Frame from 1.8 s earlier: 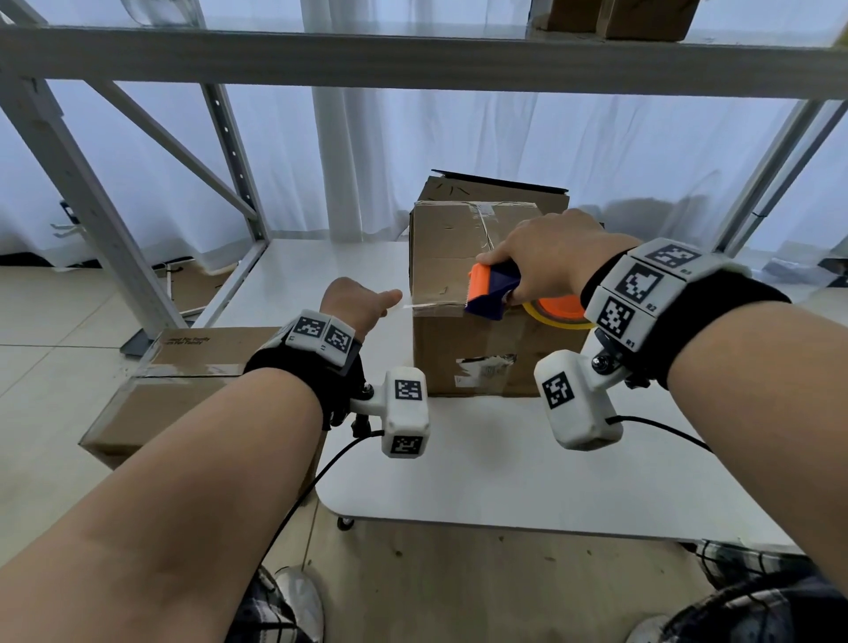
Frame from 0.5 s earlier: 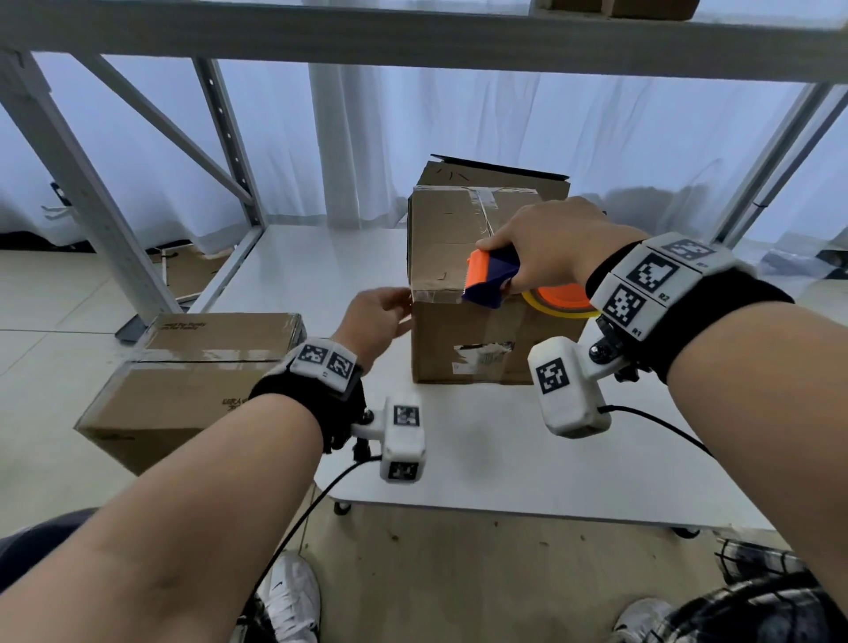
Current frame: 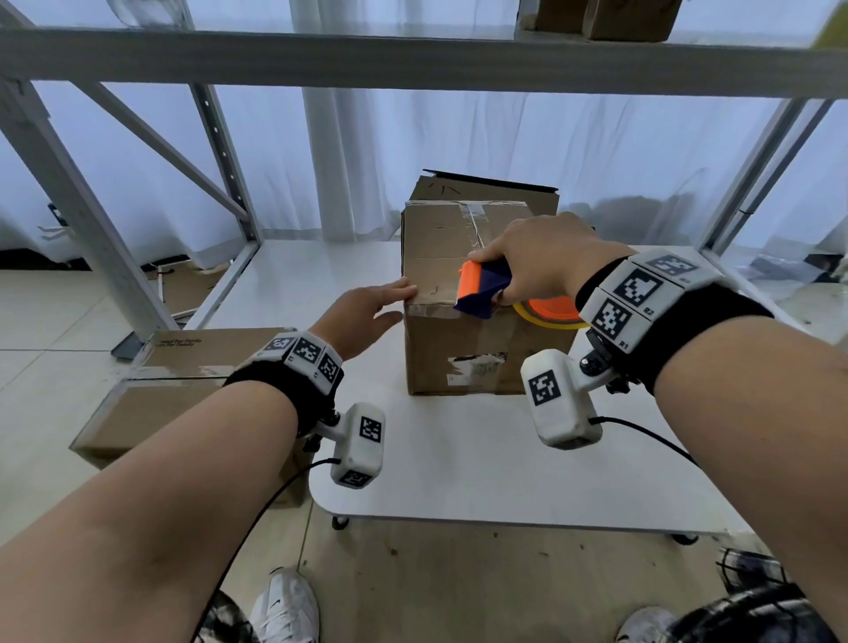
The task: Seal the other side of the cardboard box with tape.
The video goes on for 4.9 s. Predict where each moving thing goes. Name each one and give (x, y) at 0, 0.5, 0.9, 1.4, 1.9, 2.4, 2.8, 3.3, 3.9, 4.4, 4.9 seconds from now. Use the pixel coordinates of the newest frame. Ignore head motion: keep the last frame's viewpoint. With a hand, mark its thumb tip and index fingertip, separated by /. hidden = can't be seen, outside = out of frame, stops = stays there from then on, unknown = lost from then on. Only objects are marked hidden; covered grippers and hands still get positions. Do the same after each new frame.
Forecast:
orange and blue tape dispenser: (519, 293) (522, 295) (520, 296) (520, 296) (520, 289) (517, 289) (517, 292) (511, 291) (484, 292) (552, 285) (543, 290)
left hand: (399, 313)/(415, 284) (413, 318)/(414, 288) (424, 319)/(414, 285) (432, 309)/(426, 279) (432, 313)/(436, 285) (421, 303)/(429, 288) (421, 305)/(430, 283) (439, 324)/(440, 271) (425, 330)/(416, 266) (420, 317)/(416, 265) (413, 317)/(405, 267)
right hand: (488, 295)/(464, 252) (489, 295)/(464, 253) (491, 296)/(463, 255) (489, 296)/(463, 256) (490, 292)/(461, 251) (494, 287)/(462, 250) (491, 293)/(461, 252) (483, 289)/(454, 253) (453, 295)/(431, 244) (523, 293)/(490, 248) (515, 296)/(489, 259)

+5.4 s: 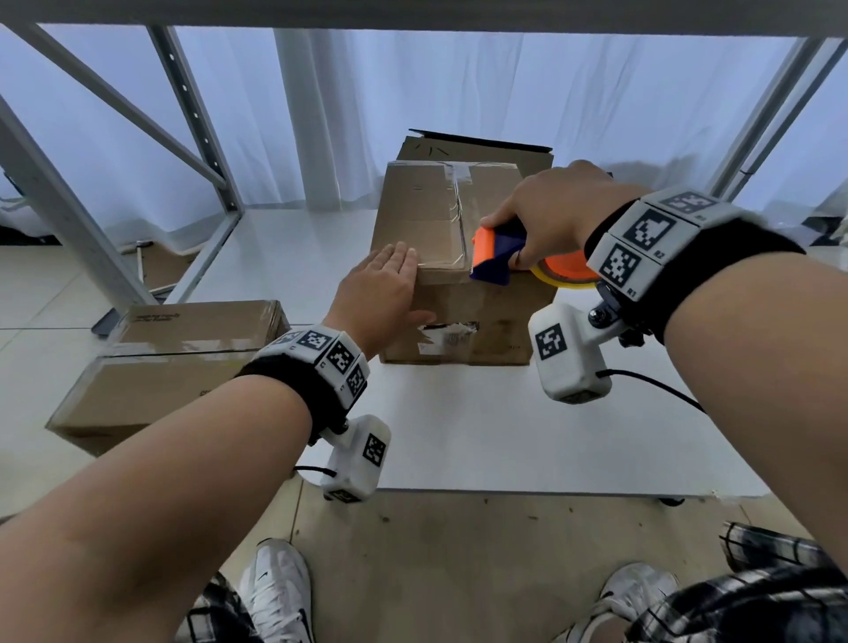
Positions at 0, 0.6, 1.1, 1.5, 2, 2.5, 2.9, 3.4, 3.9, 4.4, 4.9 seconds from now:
orange and blue tape dispenser: (534, 256) (508, 255) (491, 255) (556, 264) (554, 254) (560, 264) (573, 262) (524, 270) (571, 272) stops
taped cardboard box with torn label: (458, 262) (445, 260) (437, 258) (443, 259) (442, 259) (446, 259) (447, 254) (414, 254) stops
left hand: (439, 305)/(419, 237) (425, 273)/(431, 231) (426, 276)/(433, 233) (430, 279)/(433, 234) (463, 311)/(459, 242) (461, 307)/(442, 230) (471, 277)/(482, 235) (421, 274)/(430, 238) (435, 278)/(439, 231) (466, 310)/(468, 240) (480, 312)/(483, 241)
right hand: (509, 261)/(478, 225) (492, 255)/(478, 243) (474, 270)/(466, 238) (534, 269)/(502, 218) (534, 261)/(497, 215) (548, 267)/(510, 218) (545, 269)/(513, 214) (494, 273)/(470, 218) (541, 279)/(520, 220) (540, 274)/(520, 217) (531, 271)/(514, 214)

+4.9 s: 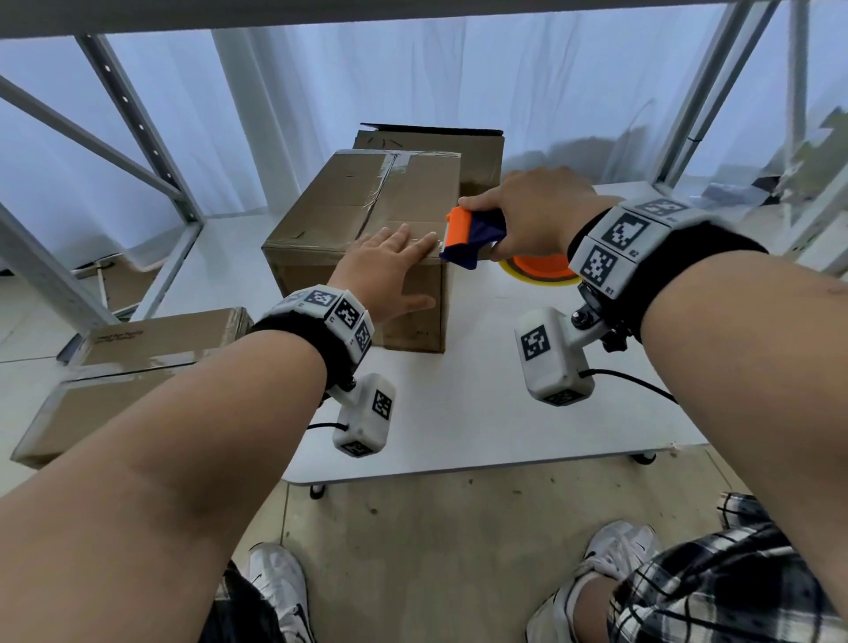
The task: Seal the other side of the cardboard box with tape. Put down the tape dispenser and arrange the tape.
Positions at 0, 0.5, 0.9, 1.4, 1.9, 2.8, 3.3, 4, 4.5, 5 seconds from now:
orange and blue tape dispenser: (511, 245) (532, 245) (564, 250) (580, 266) (575, 271) (544, 308) (536, 295) (473, 352) stops
left hand: (436, 296)/(433, 226) (436, 289)/(432, 225) (439, 289)/(436, 227) (442, 292)/(446, 231) (442, 277)/(442, 231) (444, 274)/(450, 235) (439, 279)/(436, 242) (471, 275)/(472, 222) (320, 244)/(331, 242) (319, 282)/(320, 244)
right hand: (478, 251)/(458, 197) (492, 258)/(465, 195) (530, 265)/(505, 207) (549, 287)/(536, 217) (542, 284)/(514, 242) (527, 312)/(519, 292) (518, 269)/(532, 244) (505, 235)/(506, 196) (334, 235)/(340, 235) (333, 272)/(333, 237)

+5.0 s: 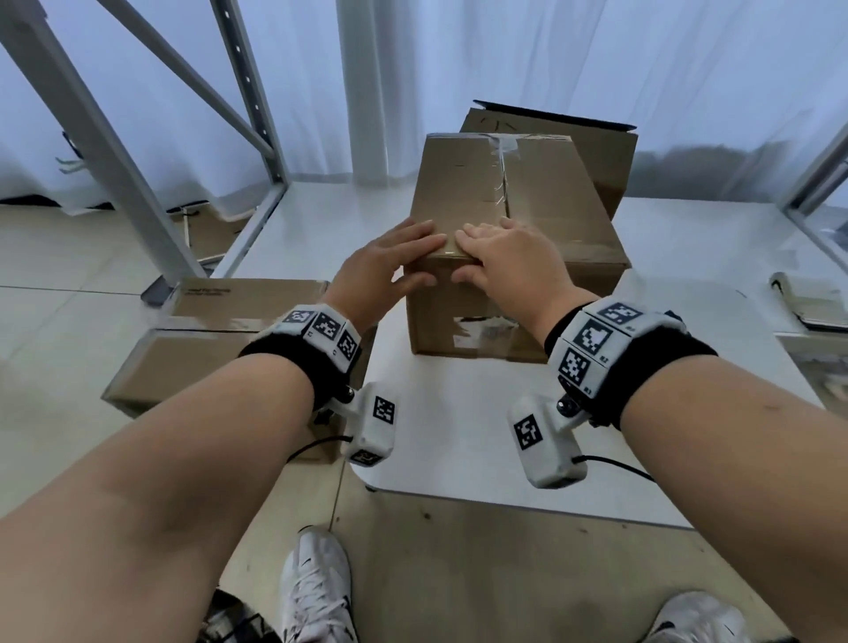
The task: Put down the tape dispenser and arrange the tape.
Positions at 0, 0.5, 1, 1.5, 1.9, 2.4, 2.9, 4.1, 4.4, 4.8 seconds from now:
left hand: (432, 274)/(440, 232) (423, 269)/(427, 229) (464, 250)/(465, 210) (487, 248)/(490, 215) (523, 236)/(522, 213) (559, 240)/(557, 205) (586, 239)/(588, 205) (611, 257)/(627, 228) (609, 257)/(623, 231) (611, 263)/(627, 246)
right hand: (453, 267)/(455, 226) (450, 259)/(454, 228) (465, 278)/(469, 250) (504, 276)/(508, 210) (541, 275)/(551, 213) (582, 197)/(587, 175) (632, 224)/(646, 197) (639, 287)/(637, 289) (615, 293)/(614, 300) (588, 317)/(585, 318)

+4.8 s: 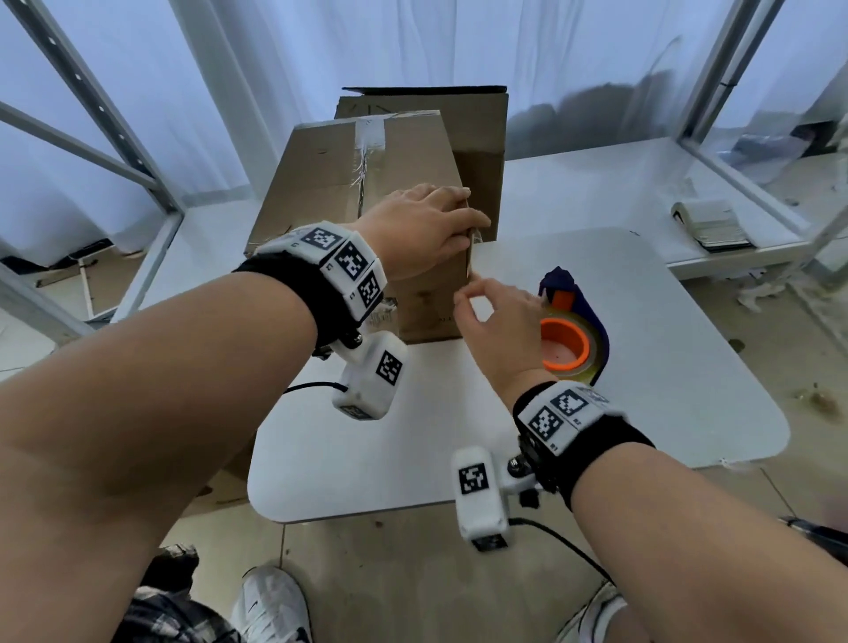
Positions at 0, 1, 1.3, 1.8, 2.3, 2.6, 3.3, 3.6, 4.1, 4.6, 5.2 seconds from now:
taped cardboard box with torn label: (364, 225) (364, 229) (366, 229) (363, 230) (355, 229) (357, 228) (366, 231) (387, 248) (330, 263) (267, 242) (233, 263)
left hand: (468, 236)/(486, 214) (427, 237)/(437, 196) (425, 238)/(435, 196) (426, 234)/(434, 194) (462, 269)/(420, 224) (432, 288)/(423, 214) (282, 234)/(269, 216) (336, 292)/(337, 278) (206, 250)/(119, 222) (134, 202)/(53, 231) (158, 245)/(108, 247)
right hand: (464, 294)/(461, 297) (452, 253)/(450, 223) (434, 264)/(445, 216) (426, 255)/(445, 220) (440, 251)/(451, 228) (430, 239)/(443, 215) (385, 221)/(394, 207) (383, 221)/(442, 188) (388, 219)/(428, 188) (306, 173)/(316, 161) (243, 232)/(268, 208)

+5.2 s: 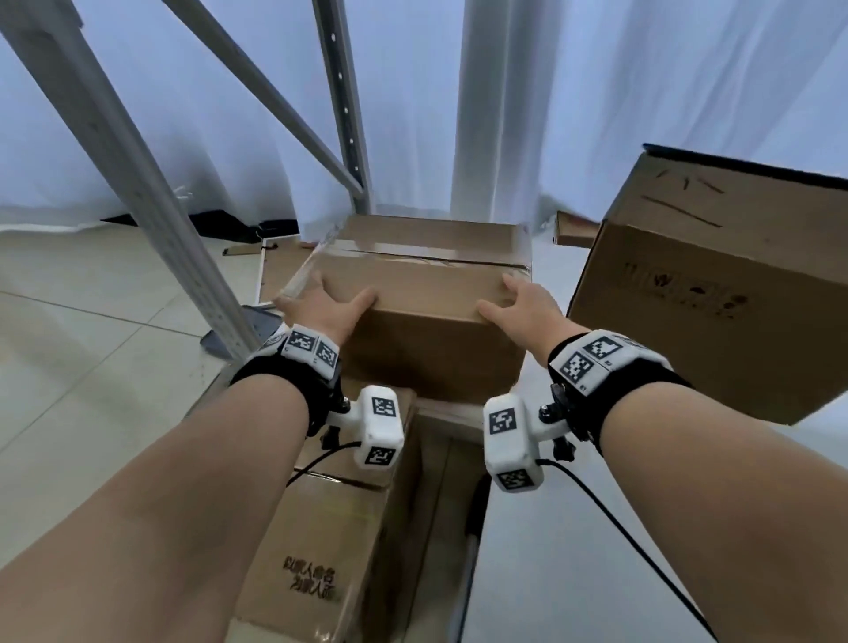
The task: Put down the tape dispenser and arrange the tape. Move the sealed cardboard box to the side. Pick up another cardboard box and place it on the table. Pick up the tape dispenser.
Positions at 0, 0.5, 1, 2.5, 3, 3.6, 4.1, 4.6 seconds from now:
taped cardboard box with torn label: (415, 305) (399, 292) (361, 283) stops
larger cardboard box with black pen marks: (716, 278) (716, 278) (707, 277) (746, 422) (740, 409) (749, 398) (766, 437) (766, 437)
left hand: (372, 288)/(318, 270) (535, 265)/(494, 258) (675, 207)/(604, 199) outside outside outside outside (737, 267)/(635, 212)
right hand: (474, 301)/(505, 273) (623, 271)/(619, 241) outside outside outside outside unknown

